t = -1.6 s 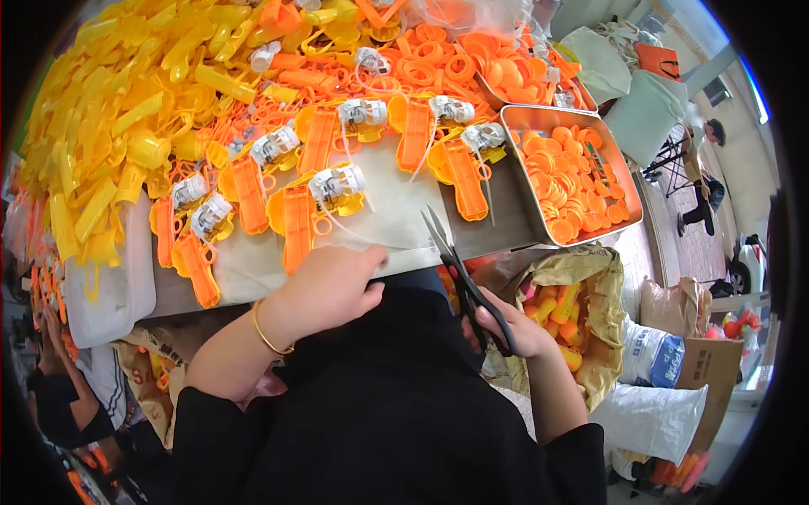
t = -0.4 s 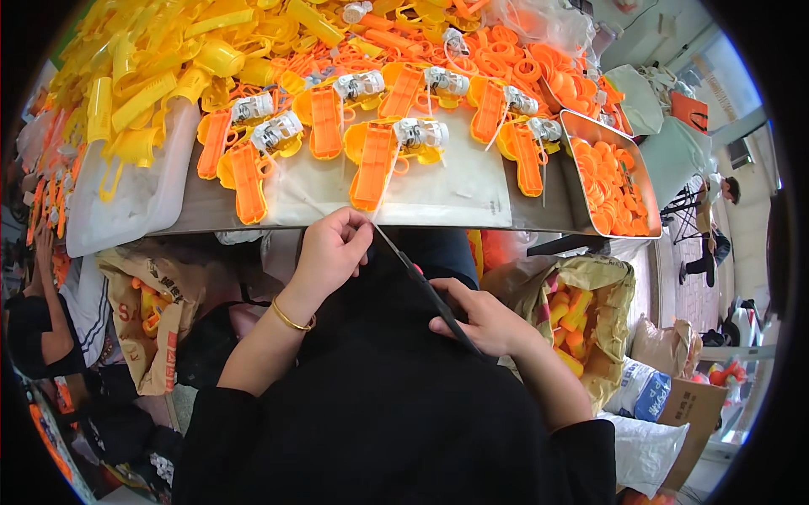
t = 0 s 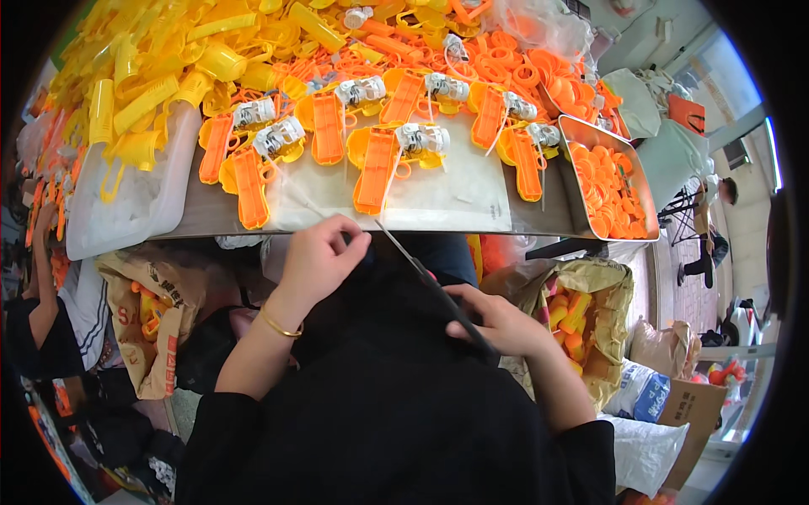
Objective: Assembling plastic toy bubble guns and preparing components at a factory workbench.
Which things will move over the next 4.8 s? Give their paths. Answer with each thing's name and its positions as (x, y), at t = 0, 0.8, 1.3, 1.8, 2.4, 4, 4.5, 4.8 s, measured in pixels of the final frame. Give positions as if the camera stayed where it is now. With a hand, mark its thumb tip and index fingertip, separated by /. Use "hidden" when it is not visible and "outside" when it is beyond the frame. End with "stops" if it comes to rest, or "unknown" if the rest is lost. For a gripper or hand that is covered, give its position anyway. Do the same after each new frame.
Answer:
black-handled scissors: (432, 284) (502, 203) (462, 260) (440, 232) (447, 240) (403, 236) (375, 238) (373, 237)
orange and yellow bubble gun assembly: (386, 154) (459, 165) stops
left hand: (363, 236)/(361, 228) (434, 177)/(435, 151) (431, 95)/(433, 92) (398, 144)/(400, 141) (421, 150)/(409, 152) (345, 190)/(329, 189) (326, 190)/(318, 191) (327, 193)/(318, 194)
right hand: (447, 330)/(446, 288) (492, 230)/(506, 199) (458, 282)/(461, 243) (447, 281)/(440, 253) (454, 274)/(452, 255) (411, 267)/(406, 260) (373, 267)/(381, 254) (370, 266)/(378, 249)

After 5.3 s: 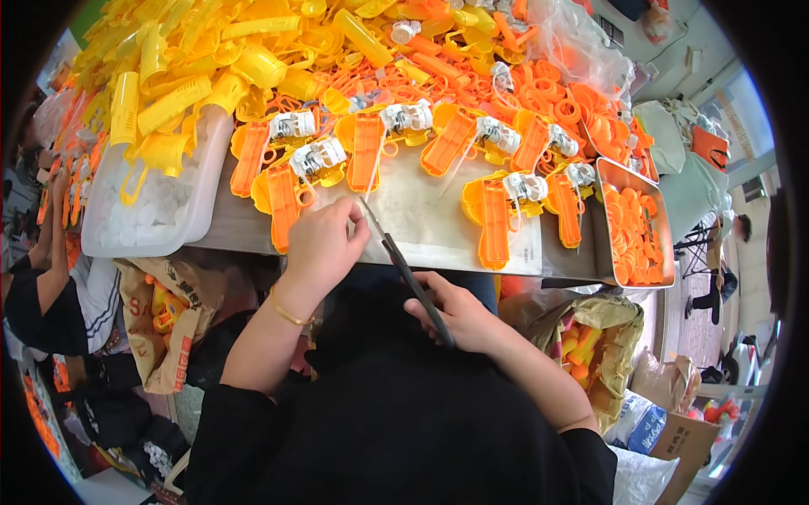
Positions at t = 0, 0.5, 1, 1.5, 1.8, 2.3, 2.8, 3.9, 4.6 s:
black-handled scissors: (406, 271) (410, 278) (366, 306) (359, 310) (397, 293) (469, 251) (449, 250) (668, 223) (655, 234)
orange and yellow bubble gun assembly: (291, 184) (291, 184) (293, 178) (294, 179) (295, 177) (343, 198) (340, 215) (395, 193) (395, 193)
left hand: (358, 225)/(350, 226) (340, 242)/(343, 231) (302, 264)/(298, 254) (306, 262)/(312, 263) (277, 233)/(269, 223) (317, 243)/(307, 208) (316, 258)/(312, 222) (255, 209)/(237, 184) (303, 381)/(300, 377)
right hand: (407, 305)/(408, 282) (418, 321)/(412, 290) (378, 343)/(380, 308) (369, 344)/(374, 310) (405, 335)/(402, 293) (476, 311)/(463, 261) (460, 307)/(446, 260) (649, 248)/(659, 227) (670, 187)/(673, 174)

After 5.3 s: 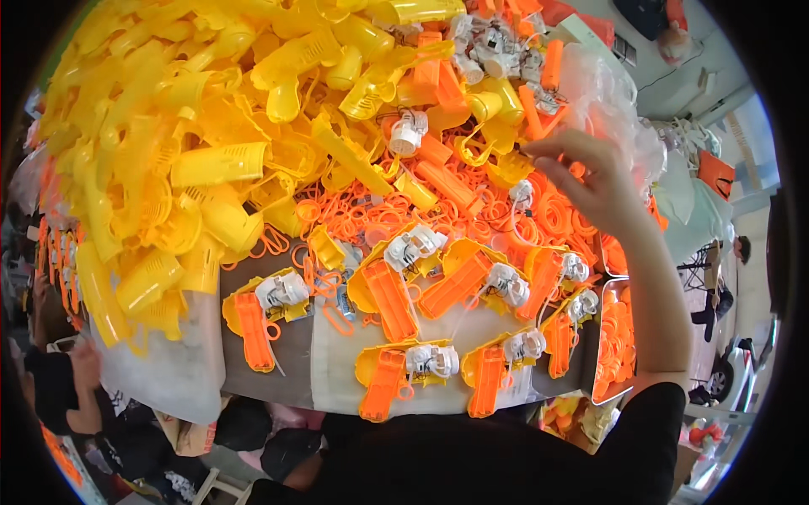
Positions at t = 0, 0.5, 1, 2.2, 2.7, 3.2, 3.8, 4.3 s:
orange and yellow bubble gun assembly: (496, 362) (496, 362) (490, 357) (477, 336) (480, 336) (446, 346) (446, 342) (435, 341)
orange and yellow bubble gun assembly: (397, 367) (397, 367) (397, 367) (379, 377) (382, 351) (323, 345) (317, 339) (317, 339)
left hand: (294, 394)/(289, 386) (331, 426)/(327, 418) (323, 439)/(321, 430) (310, 442)/(308, 435) (368, 430)/(370, 411) (364, 349)/(378, 297) (437, 364)/(458, 327) (446, 350)/(453, 323)
right hand: (546, 157)/(531, 143) (506, 360)/(500, 336) (488, 365)/(490, 328) (417, 382)/(390, 348) (460, 364)/(473, 312) (457, 358)/(469, 311) (497, 383)/(500, 378) (454, 387)/(451, 381)

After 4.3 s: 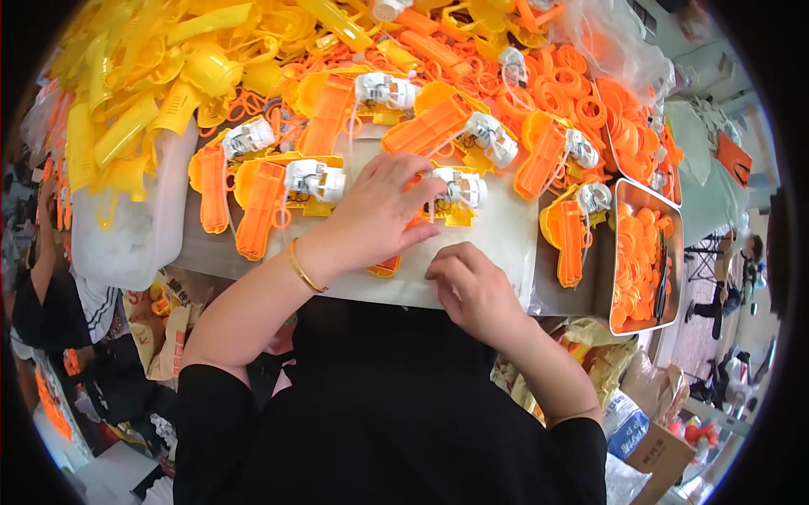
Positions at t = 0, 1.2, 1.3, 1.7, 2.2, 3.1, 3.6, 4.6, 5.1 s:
bunch of yellow plastic shells: (114, 139) (109, 139) (109, 137) (106, 128) (109, 28) outside (162, 2) hidden hidden
yellow plastic shell piece: hidden hidden hidden hidden (169, 119) (169, 119) (163, 122) (211, 159) (634, 152)
yellow vented gun shell half: hidden hidden hidden hidden (102, 159) (102, 159) (108, 168) (348, 78) (348, 78)
left hand: (431, 230)/(438, 190) (119, 178)/(74, 163) (127, 169)/(68, 152) (136, 158)/(86, 145) unknown
right hand: (439, 285)/(435, 273) (447, 241)/(436, 219) (418, 234)/(403, 215) (146, 139)/(110, 120) outside (230, 101)/(204, 87) (217, 152)/(182, 131) (215, 230)/(205, 216) (639, 187)/(639, 164)

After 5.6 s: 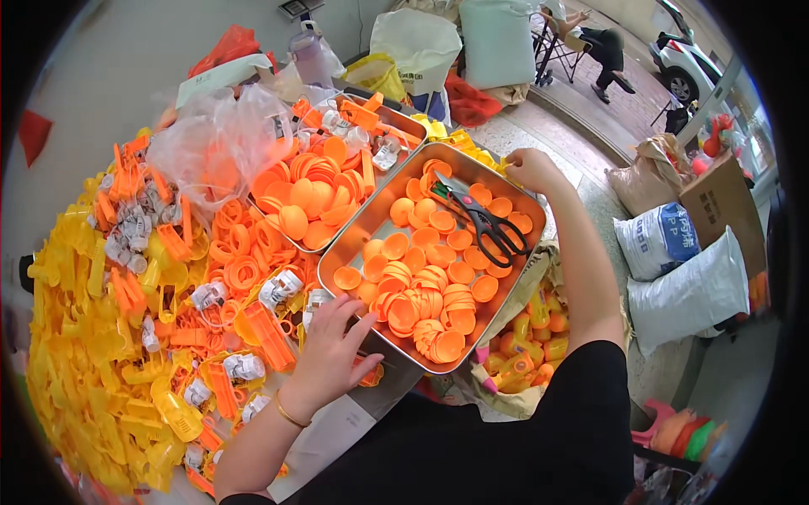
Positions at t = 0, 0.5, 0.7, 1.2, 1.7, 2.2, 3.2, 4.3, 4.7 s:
small translucent plastic cap: hidden hidden hidden hidden (245, 469) (240, 482) (243, 473) (266, 435) (275, 435)
left hand: (374, 360)/(374, 325) outside/(165, 504) outside outside (268, 462)/(255, 444) (267, 480)/(251, 459) (266, 469)/(264, 457) (293, 428)/(262, 410) (291, 429)/(262, 411)
right hand: (507, 172)/(505, 167) (379, 226)/(367, 218) (293, 436)/(284, 435) (324, 440)/(314, 438) (288, 447)/(271, 455) (273, 458)/(258, 461) (280, 463)/(252, 459) (299, 421)/(289, 423) (308, 420)/(298, 422)

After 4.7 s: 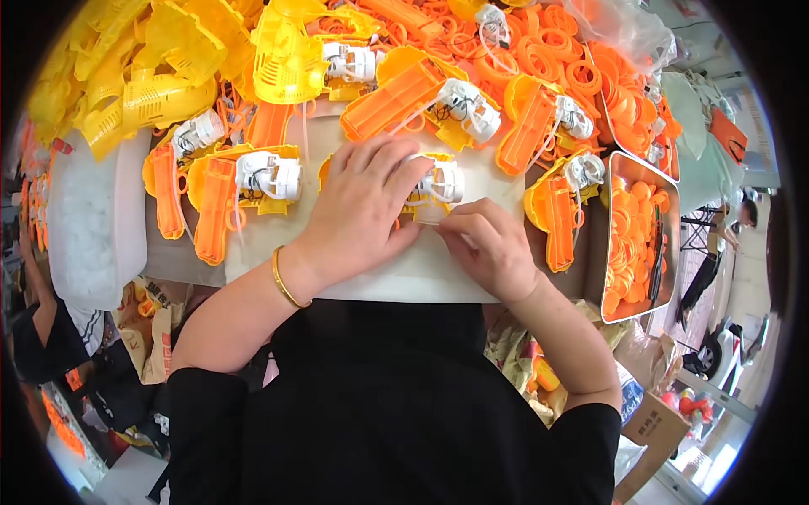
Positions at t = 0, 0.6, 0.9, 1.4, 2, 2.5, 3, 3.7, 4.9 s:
orange and yellow bubble gun assembly: (394, 186) (391, 183) (388, 182) (387, 181) (383, 179) (374, 185) (374, 185) (373, 203) (367, 211)
yellow vented gun shell half: hidden hidden hidden hidden hidden outside outside (400, 178) (396, 185)
left hand: (411, 219)/(425, 168) (411, 219)/(424, 163) (388, 239)/(404, 206) (384, 224)/(408, 202) (393, 229)/(412, 200) (329, 158)/(347, 109) outside (384, 211)/(387, 143) (398, 221)/(394, 140)
right hand: (444, 231)/(446, 223) (450, 231)/(450, 221) (453, 236)/(458, 233) (426, 247)/(426, 251) (482, 181)/(482, 183) outside (530, 82)/(499, 62) (443, 200)/(438, 141) (439, 224)/(452, 187)

